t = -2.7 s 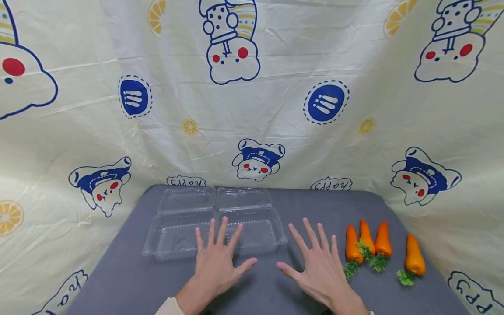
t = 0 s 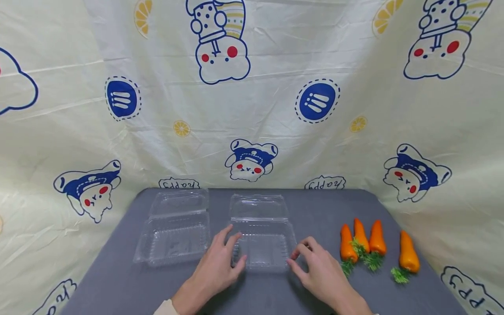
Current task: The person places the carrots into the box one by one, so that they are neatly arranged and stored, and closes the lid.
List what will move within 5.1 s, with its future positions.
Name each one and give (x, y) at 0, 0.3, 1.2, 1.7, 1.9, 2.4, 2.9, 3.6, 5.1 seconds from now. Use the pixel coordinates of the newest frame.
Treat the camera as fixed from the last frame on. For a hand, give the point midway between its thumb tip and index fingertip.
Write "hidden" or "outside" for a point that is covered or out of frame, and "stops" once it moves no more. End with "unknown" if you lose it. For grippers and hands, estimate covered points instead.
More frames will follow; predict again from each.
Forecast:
orange carrot with green leaves: (347, 245) (347, 245) (347, 245) (347, 245) (346, 241) (349, 241) (344, 241) (330, 236) (318, 221)
right hand: (298, 261) (303, 265) (307, 257) (334, 234) (342, 234) (350, 236) (349, 241) (336, 238) (324, 222)

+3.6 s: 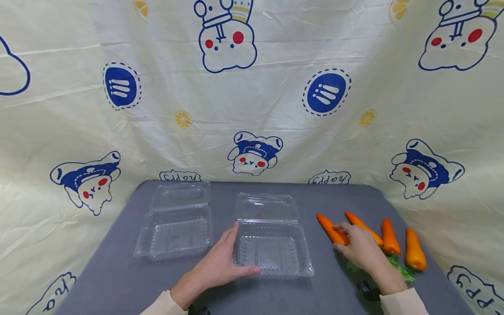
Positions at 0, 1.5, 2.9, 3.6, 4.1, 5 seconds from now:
orange carrot with green leaves: (335, 234) (324, 218) (279, 207) (270, 226) (266, 234) (265, 239)
right hand: (341, 235) (330, 219) (288, 211) (282, 230) stops

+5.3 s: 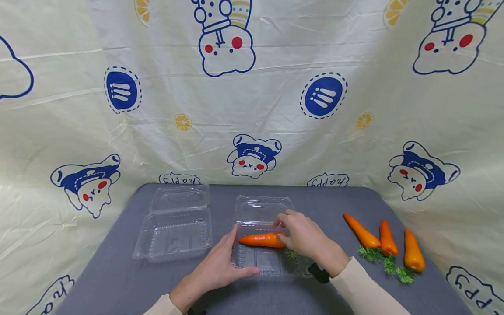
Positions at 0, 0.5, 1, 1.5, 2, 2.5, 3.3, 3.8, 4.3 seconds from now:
orange carrot with green leaves: (364, 234) (364, 234) (364, 234) (364, 234) (364, 234) (360, 227) (356, 228) (351, 226) (350, 217)
right hand: (284, 233) (293, 227) (307, 222) (323, 220) (341, 220) (358, 224) (362, 232) (359, 230) (356, 218)

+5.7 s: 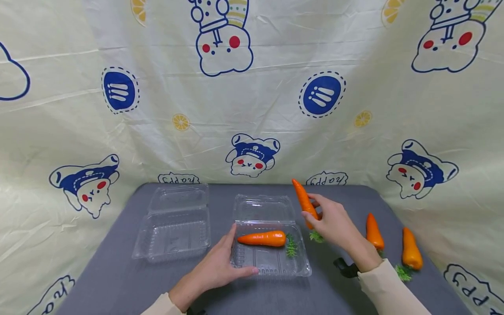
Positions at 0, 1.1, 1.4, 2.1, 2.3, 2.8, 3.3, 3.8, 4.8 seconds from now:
orange carrot with green leaves: (307, 205) (276, 215) (268, 228) (261, 245) (261, 247) (262, 251) (264, 253) stops
right hand: (311, 203) (281, 219) (274, 231) (271, 248) (272, 251) (275, 251) (275, 244) (284, 222) (302, 211)

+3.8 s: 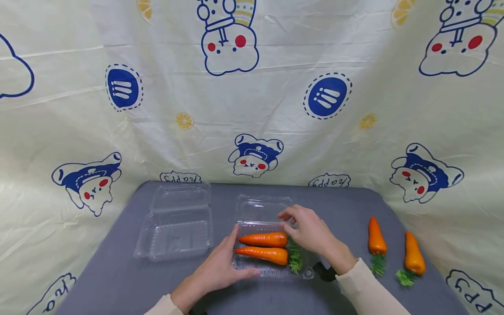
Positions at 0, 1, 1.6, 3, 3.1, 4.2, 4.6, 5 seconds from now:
clear plastic clamshell box: (270, 239) (270, 239) (270, 239) (271, 234) (270, 234) (269, 249) stops
right hand: (287, 223) (305, 213) (303, 215) (307, 217) (308, 218) (308, 231) (307, 232) (311, 240)

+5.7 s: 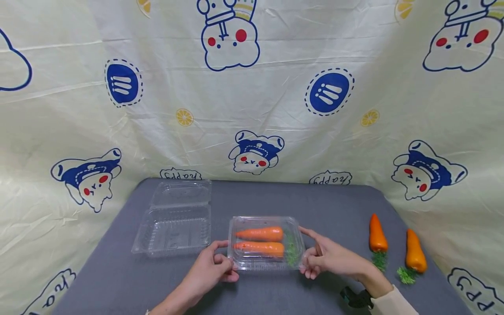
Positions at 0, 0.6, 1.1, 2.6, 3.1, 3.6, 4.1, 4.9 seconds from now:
clear plastic clamshell box: (266, 242) (266, 242) (266, 243) (266, 239) (272, 232) (286, 220) (302, 211) (324, 197)
orange carrot with green leaves: (265, 234) (265, 234) (264, 234) (263, 232) (267, 226) (281, 215) (295, 206) (318, 192)
orange carrot with green leaves: (265, 249) (265, 250) (265, 250) (263, 248) (267, 241) (281, 228) (295, 218) (318, 202)
left hand: (242, 251) (242, 250) (243, 251) (243, 245) (242, 242) (236, 233) (201, 213) (150, 207)
right hand: (309, 241) (308, 245) (308, 245) (271, 245) (277, 238) (293, 224) (309, 214) (332, 198)

